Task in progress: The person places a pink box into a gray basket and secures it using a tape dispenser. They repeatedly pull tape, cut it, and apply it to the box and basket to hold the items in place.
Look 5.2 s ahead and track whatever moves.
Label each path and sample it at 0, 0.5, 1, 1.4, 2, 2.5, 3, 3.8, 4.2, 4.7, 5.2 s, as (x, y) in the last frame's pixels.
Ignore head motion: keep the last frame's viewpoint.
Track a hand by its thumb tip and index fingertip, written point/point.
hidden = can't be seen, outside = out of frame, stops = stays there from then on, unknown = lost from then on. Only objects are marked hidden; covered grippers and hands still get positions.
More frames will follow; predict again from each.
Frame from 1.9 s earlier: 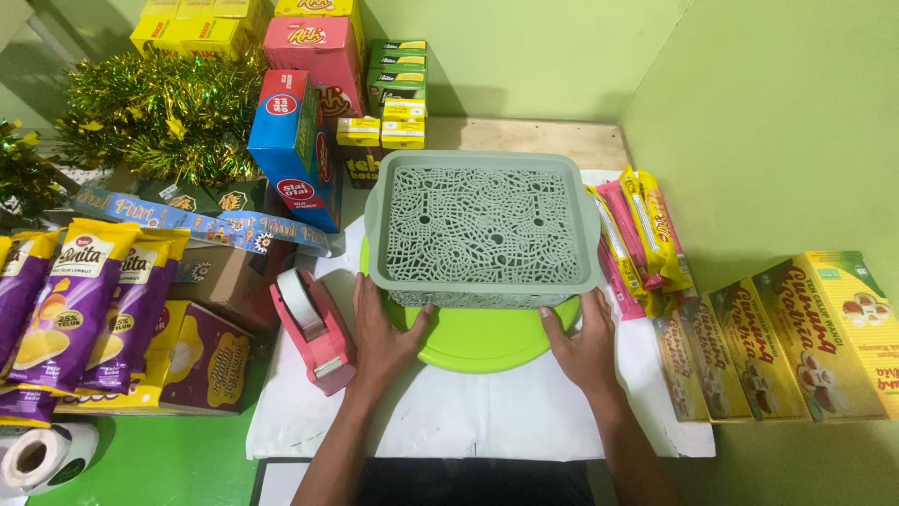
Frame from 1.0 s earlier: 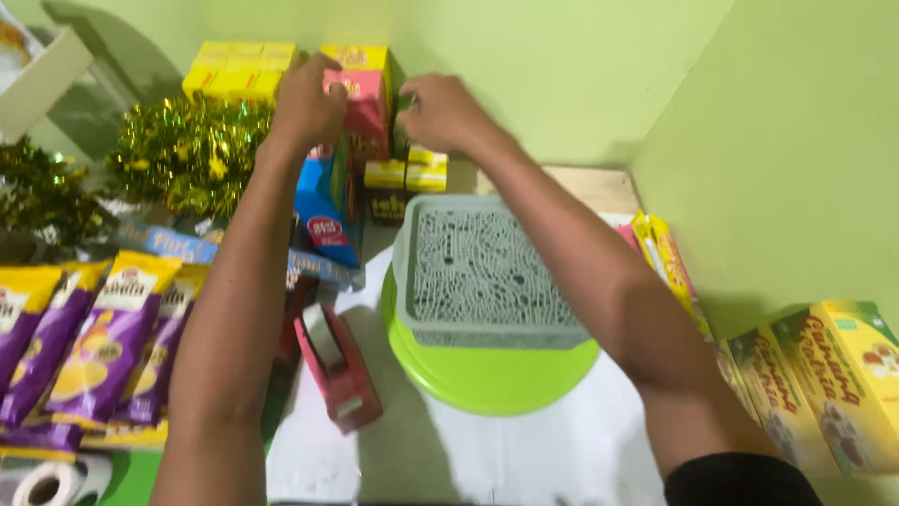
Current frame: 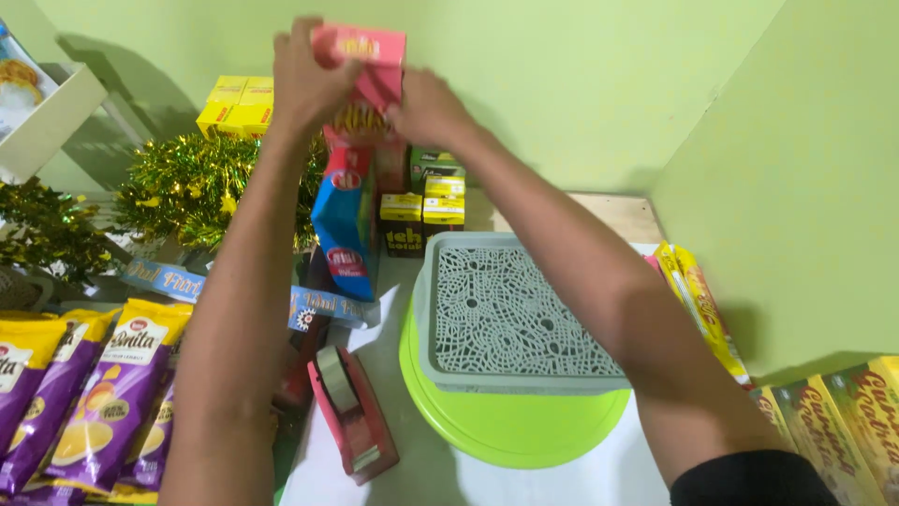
pink Ahh' snack box: (360, 84) (415, 64) (542, 135) (560, 169) (559, 172) stops
right hand: (392, 111)/(383, 102) (427, 28)/(461, 39) (538, 199)/(588, 104) (551, 260)/(588, 178) (556, 290)/(575, 200) (557, 293)/(573, 216) (572, 294)/(578, 204) (582, 287)/(588, 202) (576, 289)/(581, 210) (579, 288)/(582, 214) (585, 292)/(595, 212)

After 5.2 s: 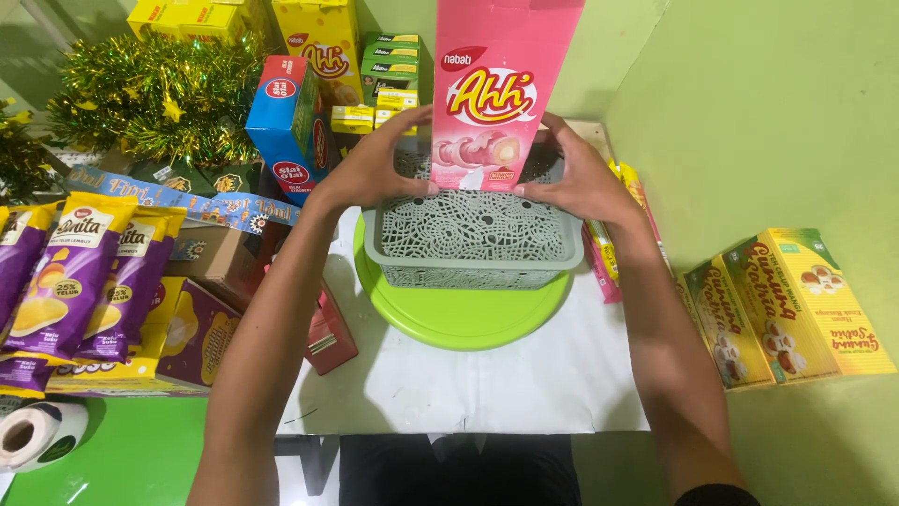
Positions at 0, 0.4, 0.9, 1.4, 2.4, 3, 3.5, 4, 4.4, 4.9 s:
pink Ahh' snack box: (497, 87) (495, 114) stops
left hand: (432, 190)/(430, 107) (393, 217)/(385, 175) (393, 290)/(383, 249) (294, 332)/(307, 334) (286, 315)/(307, 336) (306, 340)/(311, 329) (330, 351)/(318, 329) (328, 350)/(321, 337) stops
right hand: (520, 195)/(531, 119) (557, 226)/(572, 185) (520, 277)/(532, 242) (419, 354)/(420, 332) (338, 360)/(324, 342) (321, 334)/(314, 339) (322, 341)/(317, 346) (326, 347)/(318, 351) (326, 349)/(319, 353) (326, 349)/(323, 356)

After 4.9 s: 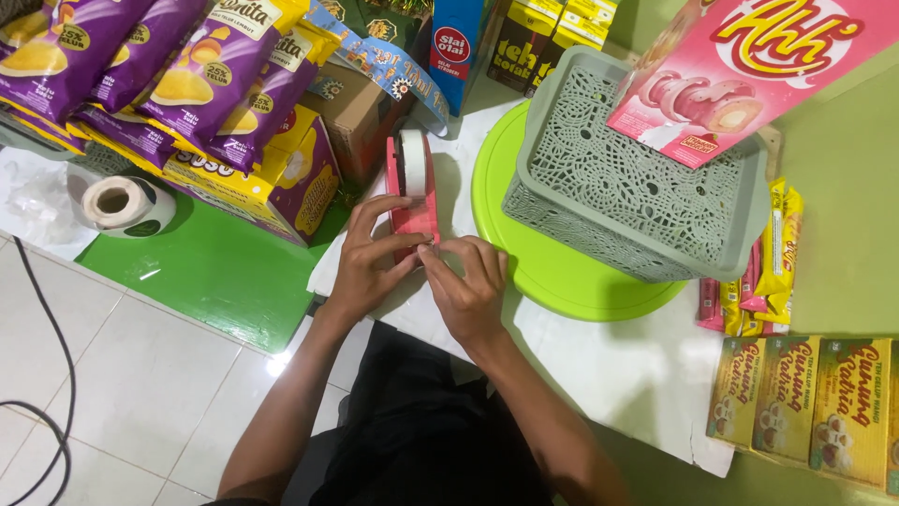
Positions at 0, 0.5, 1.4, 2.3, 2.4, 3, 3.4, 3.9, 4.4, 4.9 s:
piece of clear tape: hidden hidden hidden hidden hidden hidden hidden (420, 254) (420, 256) (446, 316)
left hand: (422, 250)/(427, 239) (422, 250)/(424, 240) (420, 259)/(429, 244) (414, 257)/(426, 244) (414, 257)/(426, 244) (412, 259)/(426, 246) (413, 259)/(429, 246) (415, 260)/(435, 251) (419, 260)/(435, 246) (437, 310)/(447, 294)
right hand: (424, 249)/(422, 255) (422, 247)/(416, 251) (441, 266)/(430, 265) (420, 254)/(412, 256) (420, 255)/(412, 256) (419, 257)/(412, 255) (419, 257)/(411, 256) (422, 255)/(411, 259) (417, 263)/(407, 266) (455, 318)/(445, 310)

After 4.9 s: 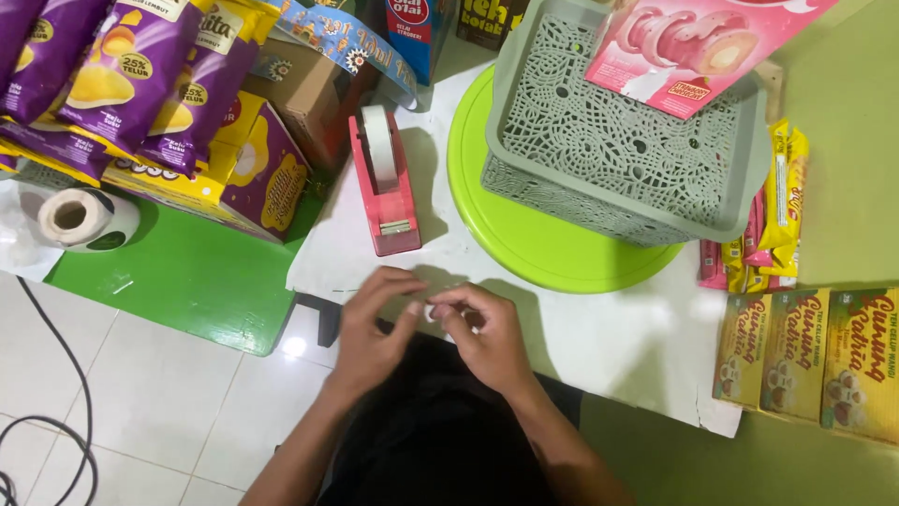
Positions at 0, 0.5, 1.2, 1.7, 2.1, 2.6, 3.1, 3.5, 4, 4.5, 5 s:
pink Ahh' snack box: (695, 37) (695, 37) (695, 37) (695, 37) (695, 37) outside outside outside outside outside outside
piece of clear tape: (428, 306) (457, 304) (489, 306) (548, 295) (693, 258) (764, 210) (764, 198) (749, 187) (728, 193) (738, 137) (751, 129)
left hand: (417, 302)/(426, 285) (456, 306)/(457, 302) (481, 320)/(490, 303) (508, 294)/(526, 274) (554, 208)/(579, 184) (648, 44)/outside (665, 49)/outside (648, 65)/outside (709, 49)/outside (782, 68)/outside (783, 67)/outside
right hand: (438, 307)/(428, 300) (464, 310)/(452, 301) (491, 312)/(494, 279) (551, 305)/(561, 282) (717, 285)/(722, 266) (790, 231)/(793, 219) (790, 212)/(791, 202) (769, 209)/(765, 198) (742, 182)/(779, 192) (745, 148)/(764, 165) (762, 148)/(780, 167)

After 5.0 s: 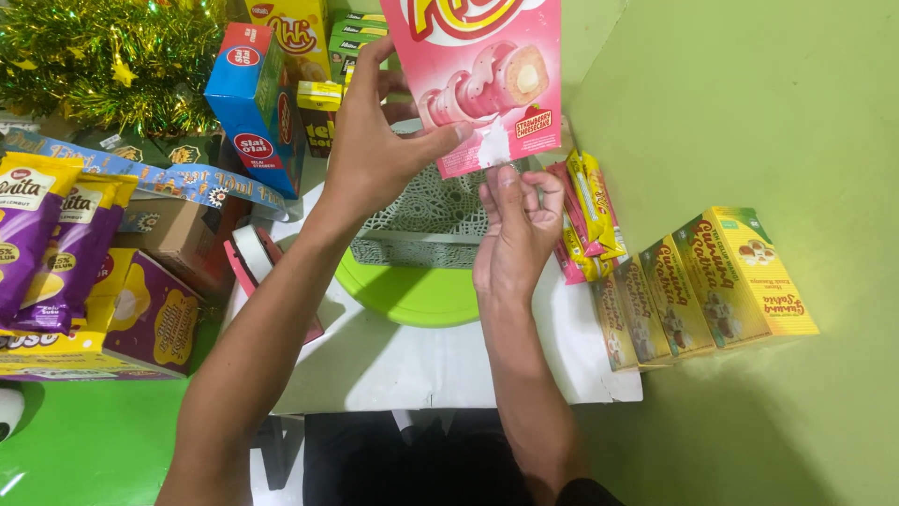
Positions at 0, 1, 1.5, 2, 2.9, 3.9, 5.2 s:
pink Ahh' snack box: (480, 62) (479, 71) (476, 72) (476, 73) (478, 71) (462, 74) (470, 52)
left hand: (470, 130)/(412, 47) (468, 126)/(412, 56) (466, 127)/(410, 56) (466, 127)/(408, 55) (466, 127)/(401, 51) (432, 128)/(403, 22) (452, 138)/(443, 158)
right hand: (508, 175)/(529, 184) (509, 171)/(528, 179) (507, 170)/(525, 178) (506, 168)/(525, 175) (499, 162)/(531, 158) (527, 100)/(558, 19) (513, 7)/outside

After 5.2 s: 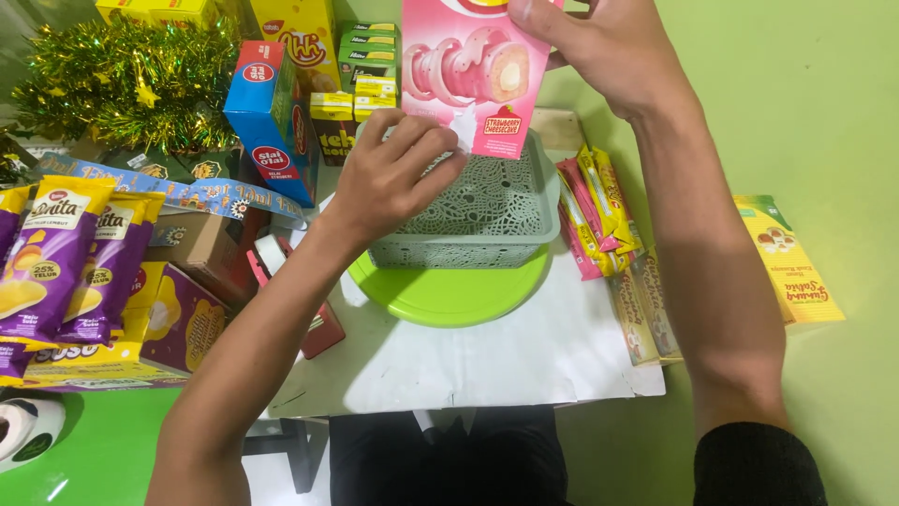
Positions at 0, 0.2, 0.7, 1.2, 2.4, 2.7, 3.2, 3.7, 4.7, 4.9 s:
pink Ahh' snack box: (475, 56) (474, 53) (478, 55) (481, 57) (474, 56) (467, 66) (464, 75) (463, 78) (468, 83) (469, 84)
left hand: (461, 140)/(453, 160) (460, 145)/(451, 163) (462, 145)/(454, 165) (464, 146)/(458, 166) (451, 151)/(455, 158) (445, 143)/(445, 163) (449, 163)/(447, 166) (444, 167)/(446, 166) (373, 216)/(393, 207) (376, 218)/(394, 208)
right hand: (515, 10)/outside (512, 7)/outside (518, 10)/outside (519, 12)/outside (511, 14)/outside (498, 39)/(513, 12) (480, 84)/(500, 29) (476, 94)/(497, 38) (481, 100)/(503, 44) (482, 103)/(501, 42)

